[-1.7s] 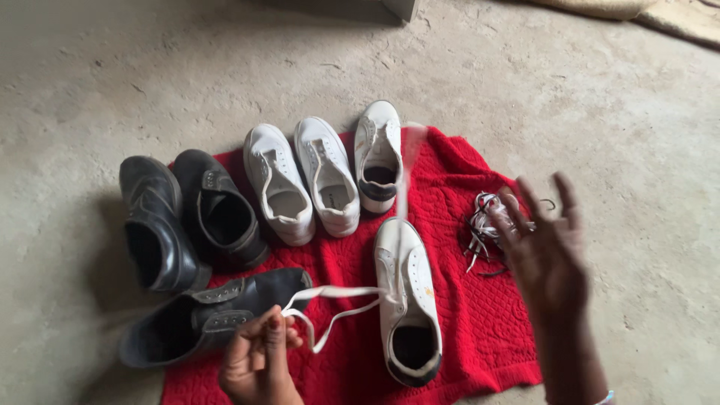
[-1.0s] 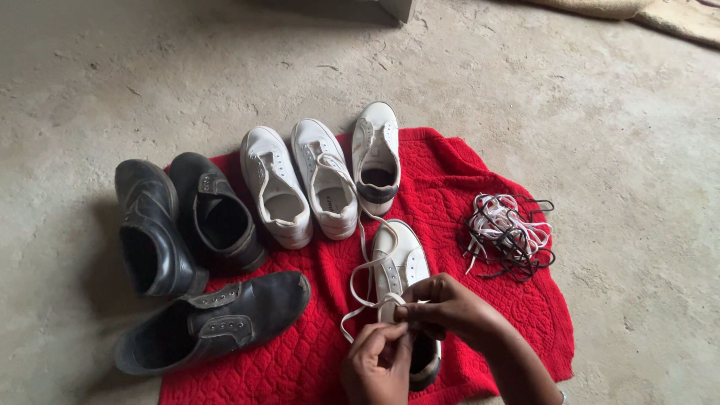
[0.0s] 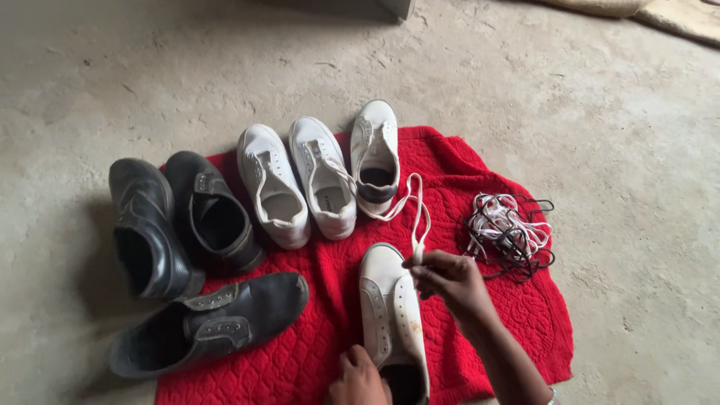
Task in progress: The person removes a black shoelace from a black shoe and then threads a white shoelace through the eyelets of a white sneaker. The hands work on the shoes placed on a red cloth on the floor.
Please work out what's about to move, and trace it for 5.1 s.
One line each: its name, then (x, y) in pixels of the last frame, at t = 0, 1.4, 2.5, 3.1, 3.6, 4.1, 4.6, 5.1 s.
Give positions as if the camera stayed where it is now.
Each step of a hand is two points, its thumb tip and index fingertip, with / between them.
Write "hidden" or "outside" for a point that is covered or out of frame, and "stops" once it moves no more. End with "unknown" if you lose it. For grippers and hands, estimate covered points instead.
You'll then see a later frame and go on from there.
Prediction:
white shoelace: (414, 202) (418, 226) (412, 232) (413, 232) (410, 232) stops
left hand: (380, 373)/(359, 342) (387, 310)/(384, 296) (357, 327)/(353, 320) (385, 358)/(379, 353) (361, 312)/(357, 296) (355, 298)/(354, 302) (351, 303)/(351, 308) (358, 300)/(344, 296)
right hand: (415, 268)/(407, 264) (405, 287)/(407, 282) (390, 299)/(398, 259) (394, 295)/(386, 287) (383, 307)/(382, 300) (379, 308)/(380, 286) (380, 309)/(379, 293) (379, 309)/(379, 293)

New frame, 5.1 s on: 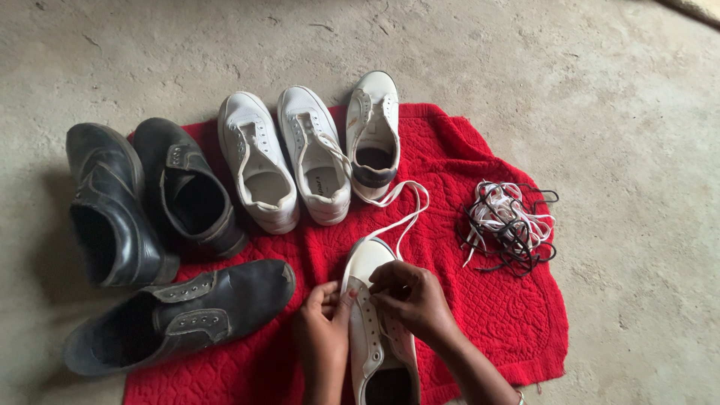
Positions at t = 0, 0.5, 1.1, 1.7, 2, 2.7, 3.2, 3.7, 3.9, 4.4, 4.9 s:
left hand: (353, 289)/(339, 284) (335, 309)/(332, 288) (346, 290)/(344, 281) (350, 288)/(347, 283) (352, 289)/(351, 281) (354, 287)/(350, 288) (357, 287)/(352, 288) (392, 344)/(350, 291) (395, 340)/(355, 287) (366, 328)/(369, 302) (375, 317)/(373, 318)
right hand: (375, 299)/(375, 282) (375, 299)/(374, 284) (371, 297)/(373, 281) (372, 293)/(371, 281) (375, 292)/(371, 280) (369, 295)/(371, 273) (371, 292)/(378, 280) (371, 301)/(387, 292) (376, 307)/(390, 301) (381, 332)/(386, 320) (362, 340)/(357, 314)

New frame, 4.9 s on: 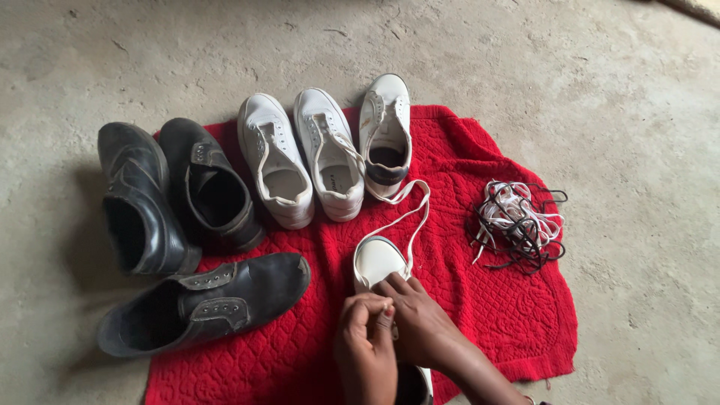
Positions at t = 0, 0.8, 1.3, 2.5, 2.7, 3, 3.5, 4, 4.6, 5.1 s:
white sneaker with dark heel and gold emblem: (394, 321) (398, 322) (394, 321) (398, 320) (398, 319) (398, 320) (399, 314) (382, 300) stops
white shoelace: (412, 214) (411, 215) (410, 219) (404, 252) (403, 250) (400, 266) (395, 271) (394, 284) (440, 317) (404, 275)
left hand: (391, 307)/(390, 309) (383, 303)/(379, 293) (388, 307)/(383, 297) (421, 325)/(410, 296) (403, 312)/(397, 308) (399, 309)/(398, 304) (441, 360)/(370, 288) (415, 332)/(344, 277) (413, 321)/(349, 269) (427, 339)/(349, 278)
right hand: (378, 330)/(373, 305) (394, 287)/(387, 278) (396, 297)/(395, 290) (452, 310)/(451, 318) (434, 258)/(426, 264) (398, 305)/(382, 284) (403, 296)/(397, 288) (412, 329)/(401, 323) (486, 325)/(483, 335) (411, 288)/(410, 270)

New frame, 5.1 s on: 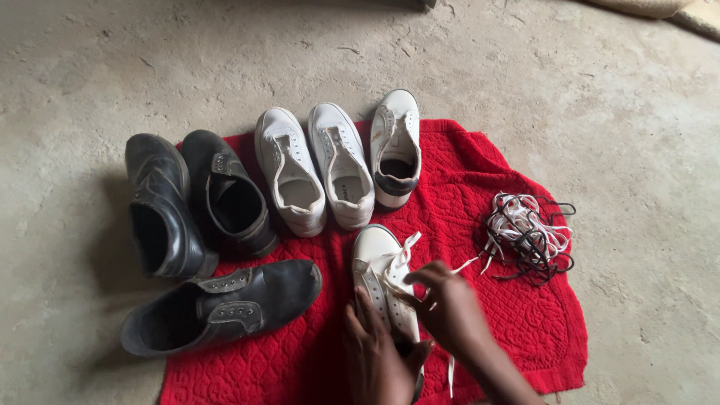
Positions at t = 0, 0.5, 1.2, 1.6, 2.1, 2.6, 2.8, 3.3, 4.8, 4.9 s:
white shoelace: (407, 281) (408, 276) (419, 309) (405, 300) (406, 314) (401, 309) (416, 306) (415, 296) (423, 301) (428, 293)
left hand: (429, 344)/(353, 284) (421, 350)/(363, 282) (421, 349)/(362, 285) (380, 318)/(364, 295) (383, 316)/(379, 310) (382, 324)/(377, 308) (394, 339)/(358, 286) (396, 318)/(356, 286) (438, 334)/(411, 304) (437, 334)/(419, 326)
right hand: (414, 294)/(413, 277) (397, 300)/(398, 299) (423, 349)/(423, 344) (406, 320)/(405, 317) (408, 332)/(401, 329) (393, 313)/(385, 300) (398, 312)/(387, 287) (379, 325)/(372, 303) (443, 309)/(437, 280) (452, 283)/(444, 259)

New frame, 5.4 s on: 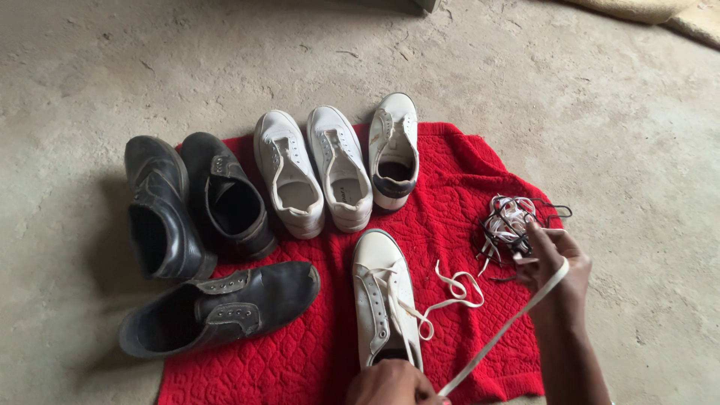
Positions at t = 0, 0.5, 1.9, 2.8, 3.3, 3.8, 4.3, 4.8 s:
white shoelace: (456, 306) (460, 302) (457, 292) stops
left hand: (449, 401)/(435, 397) (467, 381)/(463, 342) (371, 304)/(360, 277) (364, 303)/(367, 281) (369, 305)/(367, 282) (382, 305)/(371, 278) (383, 307)/(375, 285) (372, 301)/(369, 288)
right hand: (536, 228)/(532, 232) (497, 247)/(491, 212) (389, 294)/(386, 281) (387, 292)/(385, 280) (390, 289)/(389, 281) (390, 289)/(388, 283) (389, 290)/(389, 278) (393, 296)/(390, 276)

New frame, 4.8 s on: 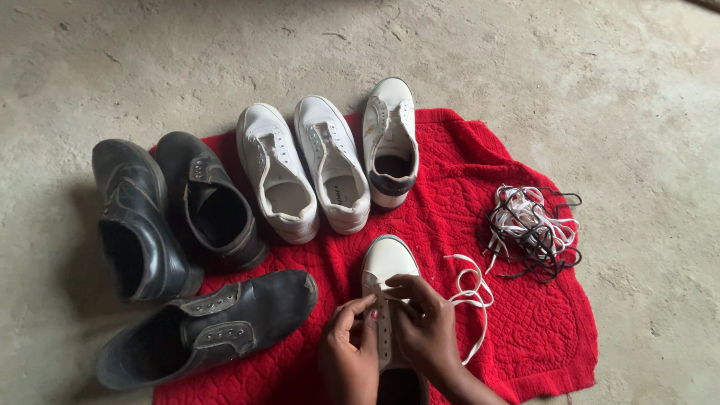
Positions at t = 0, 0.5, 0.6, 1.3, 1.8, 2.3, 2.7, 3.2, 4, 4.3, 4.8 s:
white sneaker with dark heel and gold emblem: (394, 323) (394, 324) (393, 326) (396, 335) (395, 335) (400, 339) (389, 334) (389, 331) (391, 341) stops
white shoelace: (465, 298) (465, 300) (463, 300) (351, 314) (365, 305) (351, 312) (354, 306) (358, 315) (347, 322) (351, 307) (343, 313)
left hand: (374, 312)/(371, 297) (370, 305)/(366, 296) (368, 305)/(367, 298) (157, 361)/(147, 358) (362, 311)/(358, 298) (224, 341)/(206, 332) (355, 323)/(346, 291) (364, 314)/(359, 318) (419, 340)/(411, 326) (278, 315)/(289, 322) (259, 331)/(250, 324)
right hand: (396, 305)/(392, 283) (393, 315)/(386, 282) (395, 316)/(383, 282) (383, 332)/(378, 294) (383, 332)/(377, 293) (385, 338)/(378, 291) (398, 314)/(403, 300) (401, 324)/(401, 318) (425, 322)/(420, 296) (463, 284)/(459, 277) (477, 260)/(474, 247)

